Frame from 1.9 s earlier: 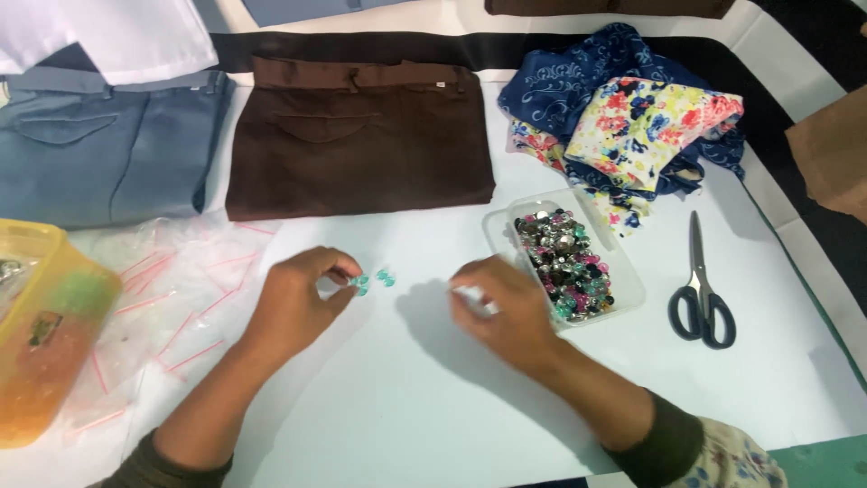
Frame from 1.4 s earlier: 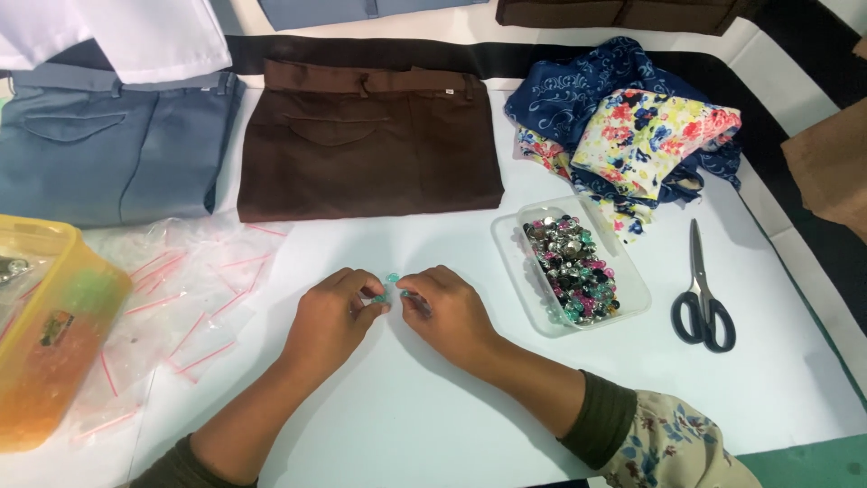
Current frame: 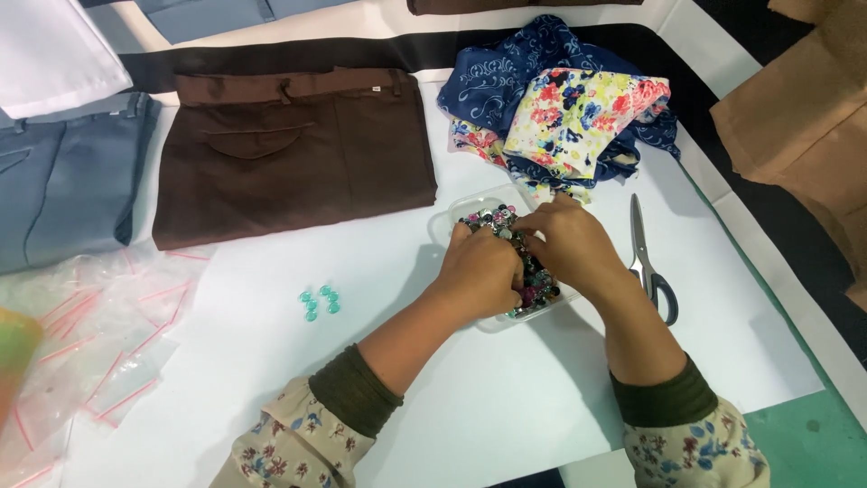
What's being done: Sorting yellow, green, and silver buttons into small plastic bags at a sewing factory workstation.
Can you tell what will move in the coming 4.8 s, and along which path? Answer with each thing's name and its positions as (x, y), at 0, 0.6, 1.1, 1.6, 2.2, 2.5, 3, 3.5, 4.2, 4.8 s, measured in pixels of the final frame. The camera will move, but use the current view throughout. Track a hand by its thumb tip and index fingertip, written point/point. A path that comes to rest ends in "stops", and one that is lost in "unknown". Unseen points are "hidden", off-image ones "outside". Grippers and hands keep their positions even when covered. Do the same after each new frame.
small clear zip bag: hidden hidden hidden hidden hidden (126, 360) (101, 401) (98, 398) (169, 270) (220, 289)
translucent green button: hidden (487, 268) (399, 296) (317, 322) stops
left hand: (512, 300)/(510, 288) (487, 273)/(480, 265) (296, 329)/(297, 328) (304, 334)/(304, 330) (284, 328)/(284, 325) (175, 312)/(176, 304) (88, 420)/(73, 384) (93, 396)/(93, 388) (163, 281)/(157, 277) (222, 281)/(210, 296)
right hand: (531, 241)/(520, 228) (506, 249)/(499, 236) (351, 316)/(338, 314) (338, 325)/(328, 313) (337, 302)/(325, 293) (317, 280)/(302, 269) (143, 400)/(118, 390) (126, 394)/(125, 393) (172, 264)/(164, 266) (223, 285)/(218, 283)

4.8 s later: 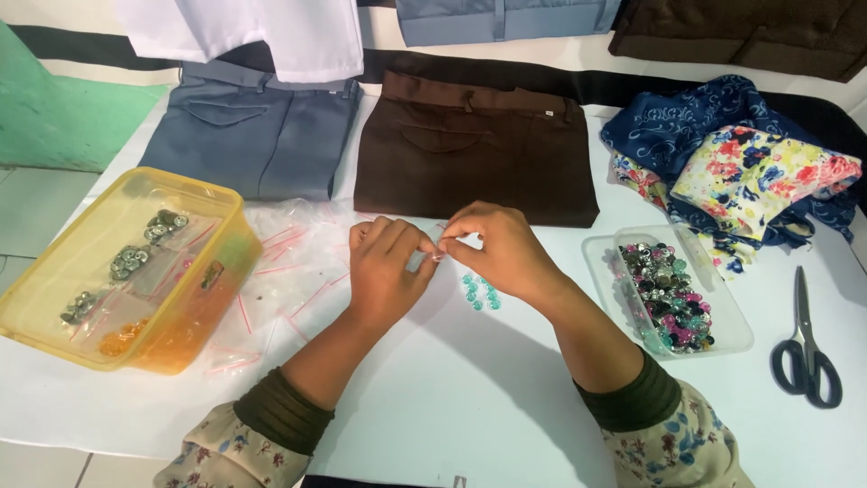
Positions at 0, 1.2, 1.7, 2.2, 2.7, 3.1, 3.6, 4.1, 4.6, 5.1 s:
translucent green button: (473, 287) (473, 287) (473, 287) hidden hidden hidden hidden hidden hidden (474, 264)
left hand: (432, 243)/(429, 253) (452, 260)/(438, 228) (453, 262)/(438, 235) (454, 259)/(437, 228) (452, 261)/(437, 229) (452, 263)/(435, 230) (466, 276)/(450, 233) (454, 263)/(437, 225) stops
right hand: (447, 246)/(441, 243) (479, 274)/(465, 279) (484, 279)/(473, 276) (468, 286)/(457, 282) (465, 282)/(456, 280) (467, 282)/(458, 276) (449, 255)/(443, 235) (476, 281)/(464, 280) (484, 307)/(469, 298) (478, 270)/(472, 263)

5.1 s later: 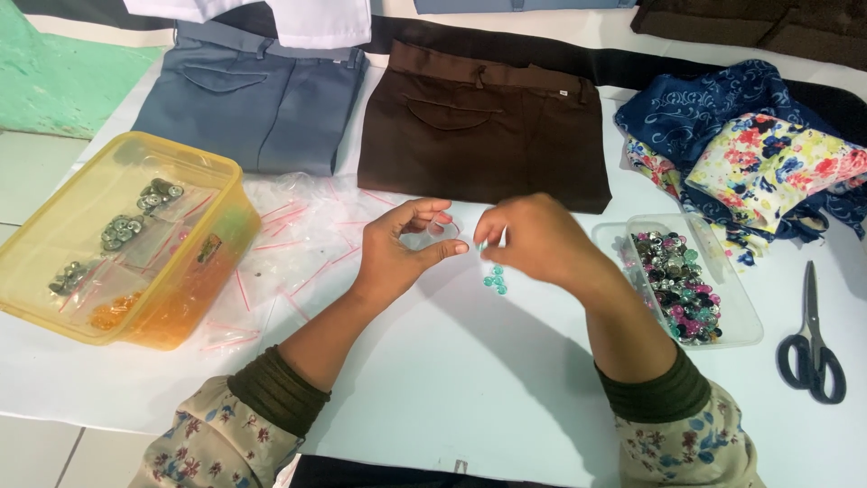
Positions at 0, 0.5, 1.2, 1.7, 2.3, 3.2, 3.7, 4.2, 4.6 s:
small clear zip bag: (436, 239) (441, 246) (444, 243) (443, 246) (446, 249) (442, 253) (445, 254) stops
translucent green button: (482, 247) (455, 229) hidden hidden hidden hidden hidden hidden hidden
translucent green button: (499, 281) (499, 281) (499, 281) (499, 281) (499, 281) (499, 281) (495, 283) (473, 219) hidden
translucent green button: (489, 282) (489, 282) (489, 282) (485, 272) (470, 217) hidden hidden hidden hidden
left hand: (465, 247)/(448, 208) (478, 261)/(462, 209) (470, 252)/(455, 211) (471, 254)/(456, 212) (474, 258)/(457, 210) (470, 244)/(456, 206) (468, 247)/(455, 206) (475, 260)/(460, 204) (470, 249)/(462, 199)
right hand: (488, 253)/(481, 246) (461, 237)/(453, 223) (498, 273)/(488, 259) (494, 279)/(483, 274) (470, 229)/(468, 211) (503, 297)/(493, 273) (507, 291)/(495, 283) (472, 233)/(469, 211) (488, 246)/(471, 238)

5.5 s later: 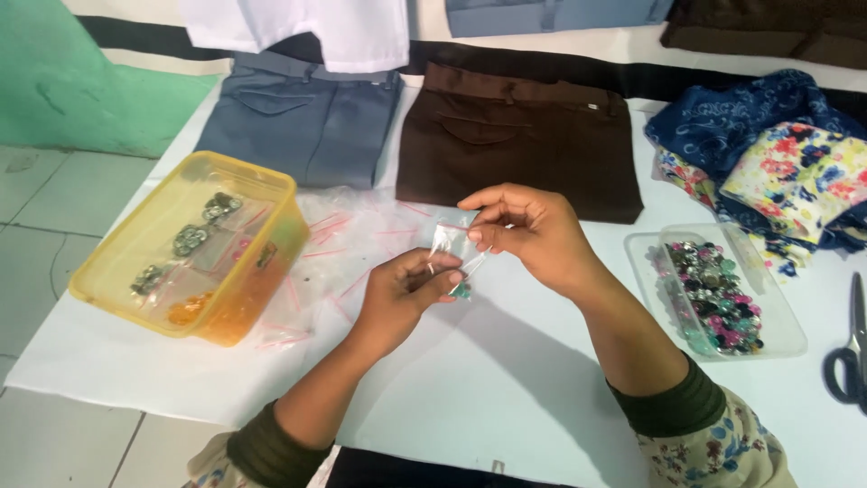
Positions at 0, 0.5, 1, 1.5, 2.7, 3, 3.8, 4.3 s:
small clear zip bag: (457, 252) (273, 273) (148, 199) (231, 208) hidden hidden hidden hidden
left hand: (459, 276)/(457, 264) (274, 264)/(261, 244) (109, 179)/(107, 180) (212, 204)/(207, 190) (567, 243)/(582, 229) (685, 289)/(697, 277) (698, 281)/(699, 277) (714, 281)/(716, 262)
right hand: (471, 237)/(466, 204) (288, 263)/(281, 245) (162, 192)/(161, 185) (260, 192)/(250, 189) (712, 239)/(709, 233) (775, 279)/(765, 261) (722, 283)/(715, 272) (737, 275)/(725, 266)

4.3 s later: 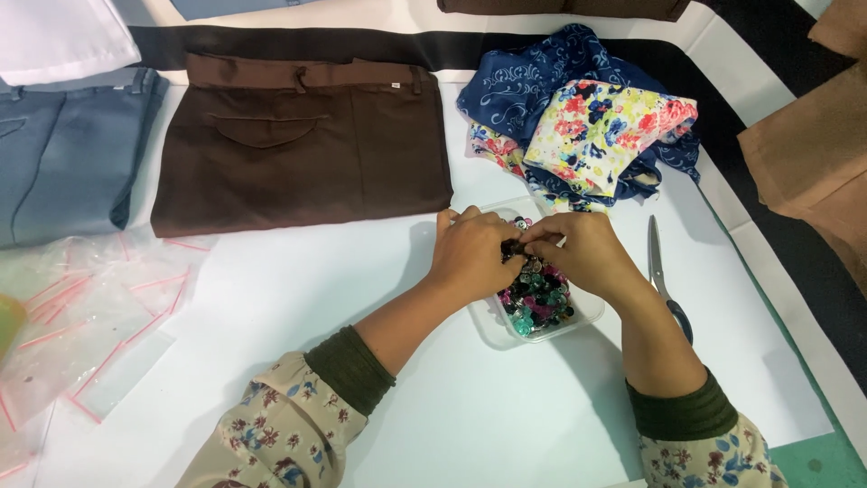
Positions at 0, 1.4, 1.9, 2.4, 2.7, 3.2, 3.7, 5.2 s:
dark round button: (508, 248) (328, 292) (335, 290) (342, 289) stops
dark round button: (520, 248) (341, 293) (348, 293) stops
left hand: (516, 259)/(517, 238) (322, 294)/(327, 288) (377, 284)/(381, 273) (486, 234)/(491, 236) (483, 235)/(489, 243) (439, 244)/(442, 235) (322, 300)/(328, 293) (487, 249)/(486, 254)
right hand: (534, 249)/(524, 241) (355, 289)/(344, 287) (473, 238)/(460, 225) (520, 237)/(510, 230) (519, 245)/(508, 238) (478, 227)/(474, 228) (365, 294)/(357, 292) (521, 266)/(517, 250)

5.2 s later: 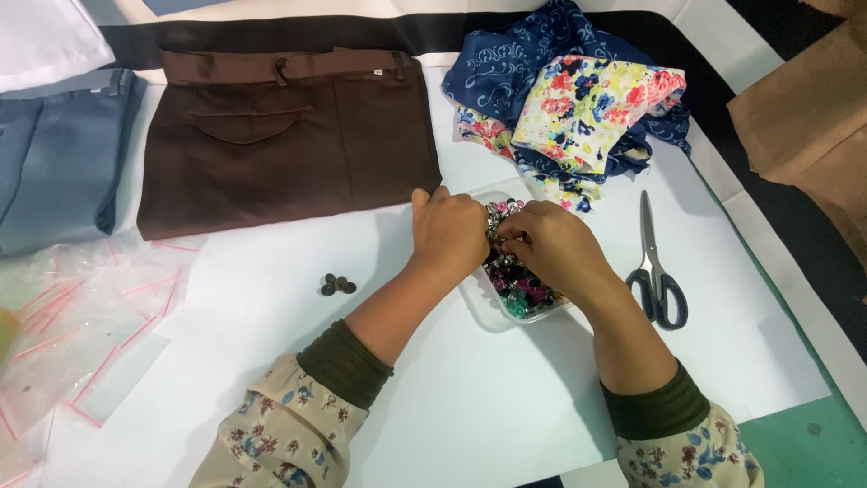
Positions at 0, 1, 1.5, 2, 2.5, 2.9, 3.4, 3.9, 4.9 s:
left hand: (474, 232)/(473, 238) (478, 233)/(481, 235) (494, 229)/(502, 226) (486, 221)/(492, 216) (481, 225)/(489, 217) (478, 224)/(487, 216) (482, 227)/(488, 220) (486, 240)/(495, 236) (315, 307)/(321, 298)
right hand: (509, 247)/(503, 231) (501, 262)/(495, 253) (506, 236)/(503, 236) (506, 231)/(509, 213) (511, 226)/(497, 215) (489, 242)/(482, 237) (506, 244)/(494, 247) (506, 278)/(497, 272) (354, 295)/(344, 294)

